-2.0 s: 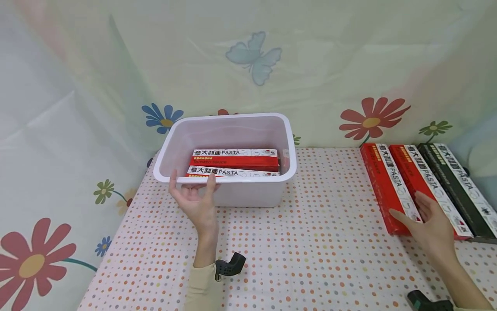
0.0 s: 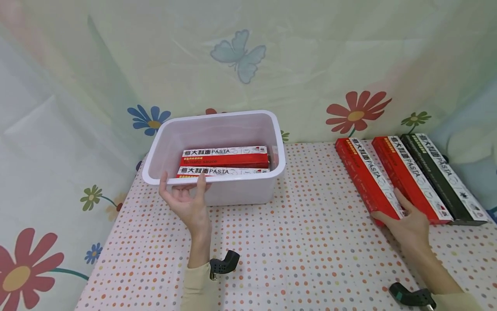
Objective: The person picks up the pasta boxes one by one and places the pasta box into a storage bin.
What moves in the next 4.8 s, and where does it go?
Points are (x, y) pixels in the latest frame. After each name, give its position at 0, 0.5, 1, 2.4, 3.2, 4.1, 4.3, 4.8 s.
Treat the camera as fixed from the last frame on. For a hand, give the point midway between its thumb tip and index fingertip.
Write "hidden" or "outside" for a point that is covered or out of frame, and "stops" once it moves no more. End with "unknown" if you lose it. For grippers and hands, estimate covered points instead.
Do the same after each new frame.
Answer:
red pasta box: (370, 179) (335, 147) (250, 124) (217, 165) (217, 165) (219, 170) stops
right hand: (399, 198) (371, 170) (295, 137) (251, 160) (251, 162) (303, 149) (366, 156) (446, 190)

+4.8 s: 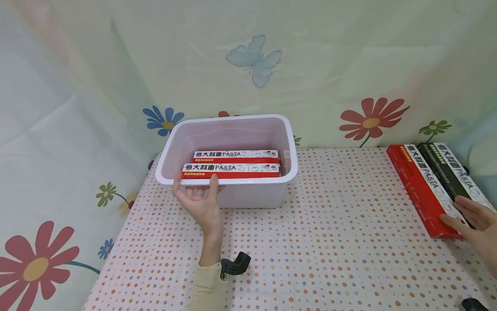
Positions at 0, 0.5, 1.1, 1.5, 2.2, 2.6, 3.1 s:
red pasta box: (426, 188) (427, 188) (429, 188) (427, 188) (384, 180) (329, 146) (256, 137)
right hand: (467, 202) (463, 209) (457, 215) (460, 215) (423, 199) (381, 166) (295, 136)

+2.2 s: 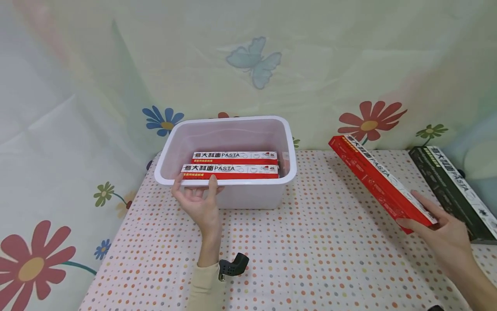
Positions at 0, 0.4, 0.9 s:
red pasta box: (382, 181) (330, 148) (256, 138)
right hand: (420, 201) (379, 168) (295, 138)

